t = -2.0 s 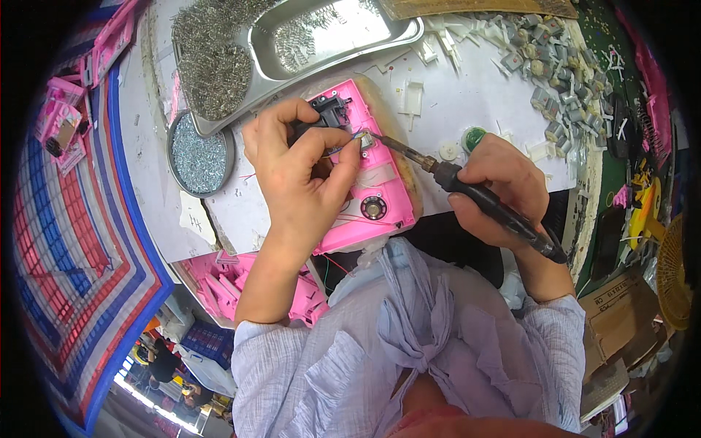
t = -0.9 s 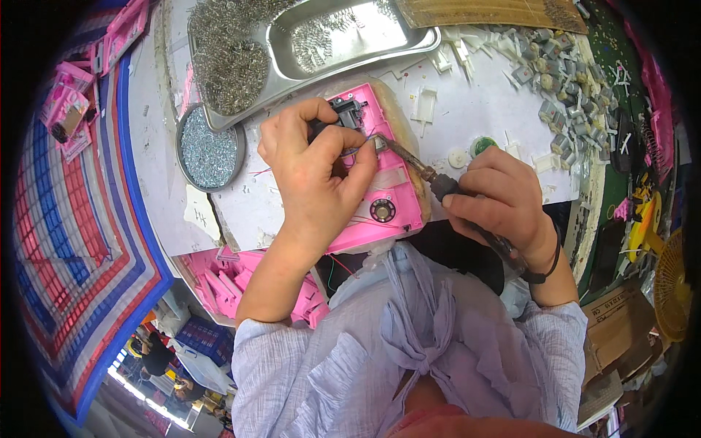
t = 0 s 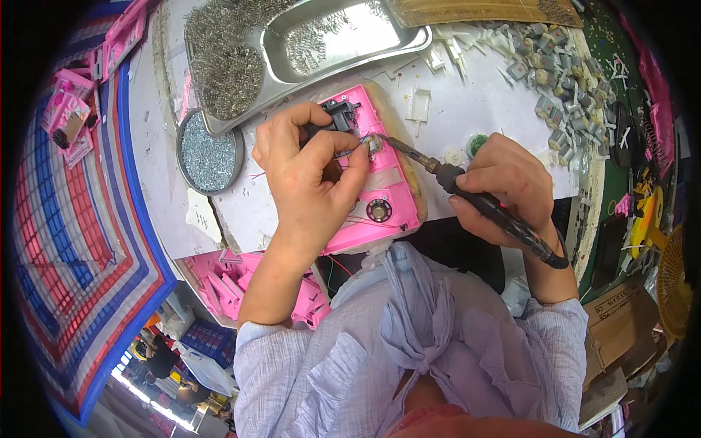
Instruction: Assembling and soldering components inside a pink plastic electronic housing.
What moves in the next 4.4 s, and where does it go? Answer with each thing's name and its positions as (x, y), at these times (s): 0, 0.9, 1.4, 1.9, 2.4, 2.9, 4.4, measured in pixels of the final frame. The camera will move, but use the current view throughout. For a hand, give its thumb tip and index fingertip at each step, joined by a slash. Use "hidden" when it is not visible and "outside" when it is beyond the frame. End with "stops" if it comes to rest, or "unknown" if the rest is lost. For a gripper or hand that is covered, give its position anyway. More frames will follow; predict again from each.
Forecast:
black soldering iron: (473, 193) (471, 194) (493, 193) (495, 194) (482, 202) (477, 204) (476, 200)
right hand: (454, 193)/(463, 180) (455, 194)/(455, 182) (473, 189)/(483, 175) (473, 189)/(483, 174) (461, 198)/(470, 187) (457, 201)/(463, 189) (456, 199)/(463, 183)

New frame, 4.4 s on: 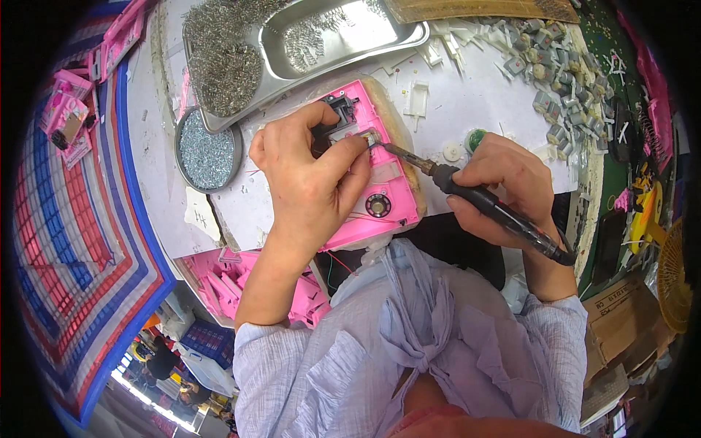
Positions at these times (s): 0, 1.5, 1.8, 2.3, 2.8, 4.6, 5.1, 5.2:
black soldering iron: (475, 194) (485, 193) (491, 191) (491, 192) (492, 177) (389, 148) (428, 195) (422, 196)
pink housing with electronics: (372, 175) (373, 175) (371, 174) (372, 172) (341, 167) (349, 174) stops
left hand: (359, 159)/(358, 143) (362, 158)/(358, 148) (362, 158)/(359, 149) (362, 158)/(360, 147) (295, 183)/(279, 158) (323, 150)/(311, 149) (318, 151)/(307, 150) (315, 149)/(309, 147)
right hand: (456, 193)/(462, 177) (463, 193)/(474, 172) (468, 189)/(483, 169) (469, 193)/(484, 169) (469, 182)/(488, 156) (359, 170)/(357, 132) (417, 189)/(415, 178) (404, 191)/(401, 181)

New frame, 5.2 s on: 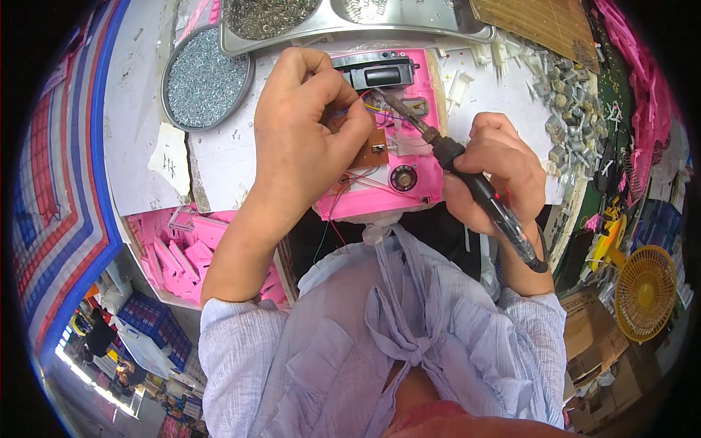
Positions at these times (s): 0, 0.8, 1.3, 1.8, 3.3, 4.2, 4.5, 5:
black soldering iron: (469, 175) (472, 177) (468, 166) (467, 164) (514, 182) (445, 114) (543, 196) (501, 209)
left hand: (348, 103)/(343, 99) (349, 104)/(344, 101) (350, 104)/(344, 99) (350, 101)/(345, 99) (352, 107)/(343, 102) (390, 140)/(387, 134) (391, 164)/(393, 152) (380, 170)/(392, 157)
right hand: (441, 168)/(462, 155) (449, 174)/(463, 164) (445, 162)/(456, 145) (446, 160)/(454, 145) (486, 174)/(513, 161) (412, 137)/(431, 91) (518, 199)/(540, 171) (482, 212)/(486, 194)

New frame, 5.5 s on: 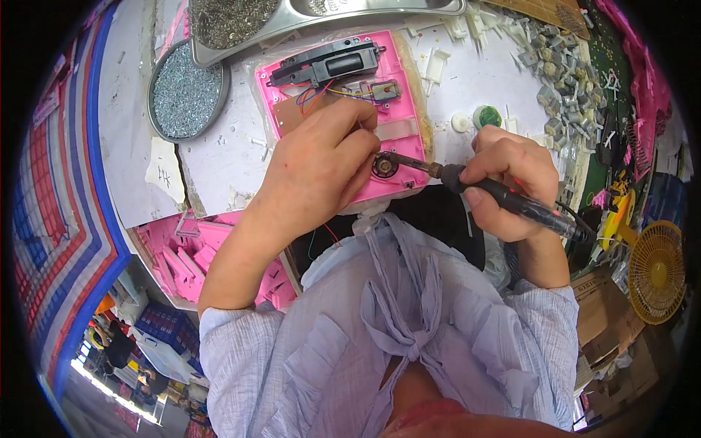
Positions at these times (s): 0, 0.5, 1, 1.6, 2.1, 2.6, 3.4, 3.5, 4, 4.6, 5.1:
black soldering iron: (489, 188) (505, 191) (519, 200) (498, 195) (501, 196) (616, 215) (642, 200) (643, 174) stops
left hand: (368, 156)/(369, 144) (365, 158)/(371, 144) (366, 159)/(374, 146) (366, 163)/(376, 148) (362, 165)/(379, 148) (360, 160)/(366, 147) (339, 162)/(360, 144) (340, 166)/(361, 146) (344, 172)/(365, 149) (345, 168)/(364, 145) (360, 125)/(373, 90)
right hand: (467, 194)/(472, 173) (487, 193)/(492, 173) (494, 199)/(503, 180) (472, 198)/(477, 177) (474, 195)/(482, 181) (612, 201)/(613, 187) (645, 184)/(638, 186) (644, 196)/(637, 189) (404, 93)/(417, 88) (402, 91)/(419, 88) (397, 92)/(410, 83)

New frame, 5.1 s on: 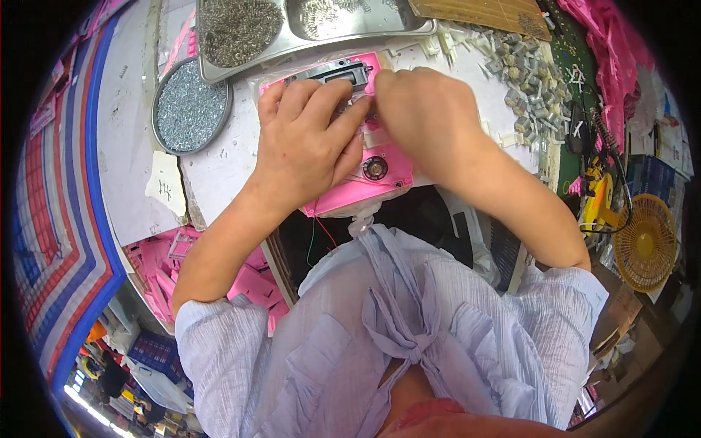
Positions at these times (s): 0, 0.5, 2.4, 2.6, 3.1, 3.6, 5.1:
pink housing with electronics: (345, 137) (347, 134) (356, 139) (352, 143) (353, 205) stops
pink plastic back cover: hidden hidden hidden (607, 125) (533, 84) (280, 50) (340, 133)
left hand: (351, 137)/(362, 104) (352, 140)/(372, 105) (358, 107)/(364, 99) (356, 98)/(359, 89) (352, 81)/(386, 32) (214, 94)/(226, 51) (307, 153)/(266, 108)
right hand: (383, 106)/(393, 98) (387, 104)/(396, 112) unknown

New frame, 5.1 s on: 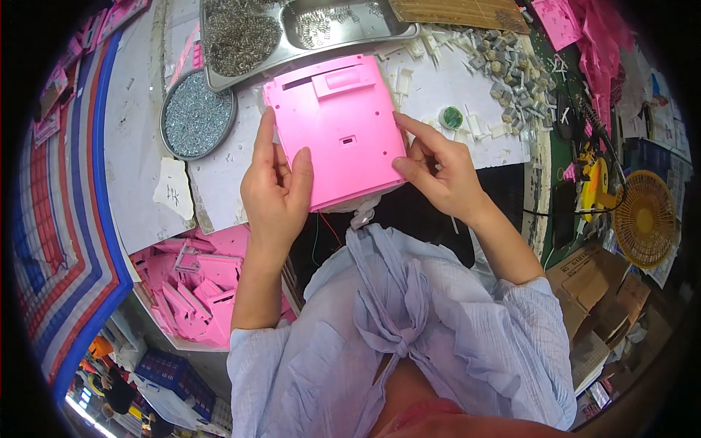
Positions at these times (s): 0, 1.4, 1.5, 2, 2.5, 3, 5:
left hand: (307, 152)/(268, 113) (275, 170)/(264, 149) (249, 158)/(239, 142) (188, 112)/(183, 112) (311, 150)/(306, 138) (336, 173)/(333, 164) (279, 121)/(276, 113)
right hand: (395, 166)/(394, 122) (390, 156)/(377, 110) (390, 155)/(380, 110) (397, 151)/(382, 111) (392, 158)/(376, 111) (384, 94)/(390, 97) (362, 63)/(361, 58)

